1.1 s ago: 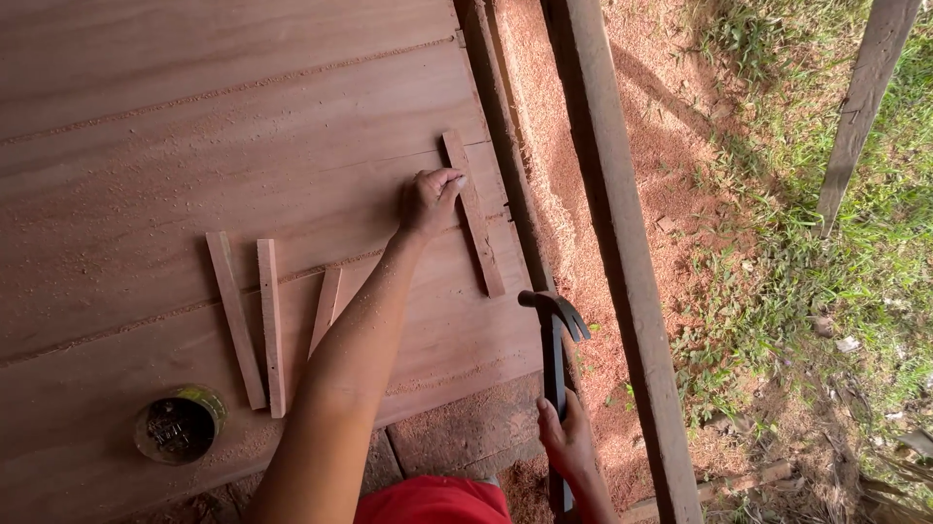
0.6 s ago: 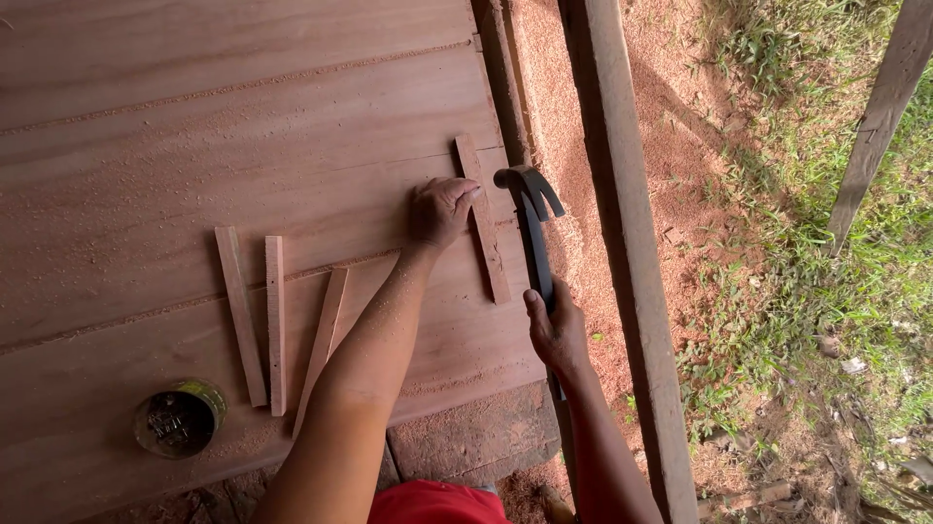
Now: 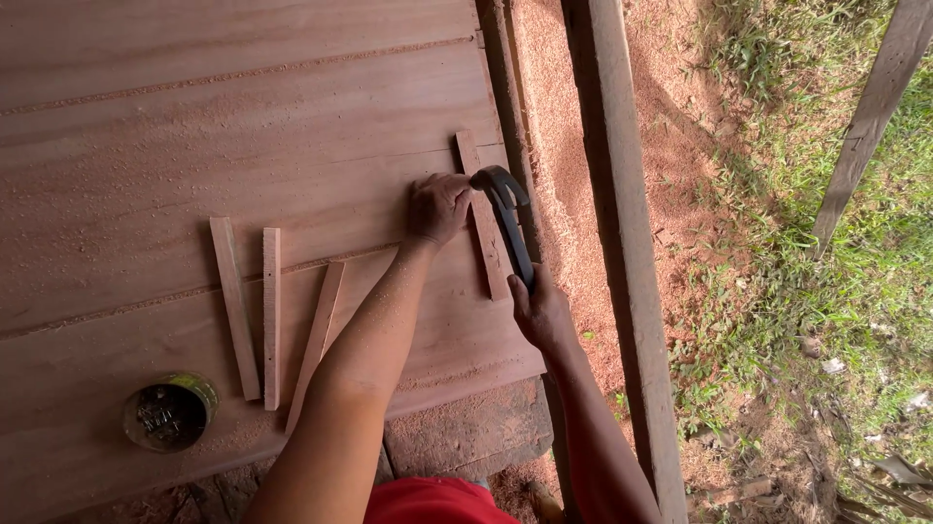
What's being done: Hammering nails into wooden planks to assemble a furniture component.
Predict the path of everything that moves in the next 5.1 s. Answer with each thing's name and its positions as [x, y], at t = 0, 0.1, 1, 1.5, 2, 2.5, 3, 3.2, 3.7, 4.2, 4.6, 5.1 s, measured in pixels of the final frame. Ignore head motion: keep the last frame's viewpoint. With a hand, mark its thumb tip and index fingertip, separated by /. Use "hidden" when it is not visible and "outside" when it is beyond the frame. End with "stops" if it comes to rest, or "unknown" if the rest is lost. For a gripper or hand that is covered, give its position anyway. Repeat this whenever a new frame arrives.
black claw hammer: [510, 233] [525, 240] [527, 361] [525, 355] [553, 340] [558, 257] [579, 268] [523, 246] [511, 221] [541, 217] [540, 237] [508, 237]
left hand: [474, 189]/[474, 190] [476, 188]/[476, 189] [466, 159]/[461, 126] stops
right hand: [515, 283]/[528, 272] [523, 291]/[534, 284] [523, 405]/[531, 396] [523, 402]/[535, 387] [544, 383]/[553, 369] [551, 310]/[561, 294] [542, 324]/[551, 302] [529, 303]/[542, 289] [523, 279]/[537, 262] [526, 276]/[540, 262] [525, 281]/[537, 268] [512, 285]/[524, 275]

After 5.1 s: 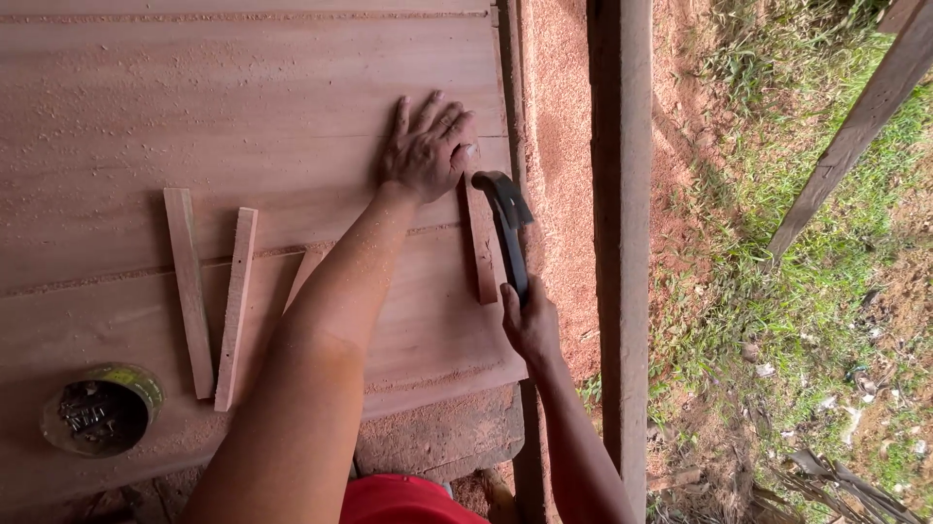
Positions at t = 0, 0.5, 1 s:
black claw hammer: [509, 236] [503, 304] [509, 343]
left hand: [469, 142]/[469, 107] [480, 174]/[464, 102] [479, 169]/[460, 100]
right hand: [509, 288]/[522, 277] [507, 358]/[517, 349] [501, 387]/[511, 384]

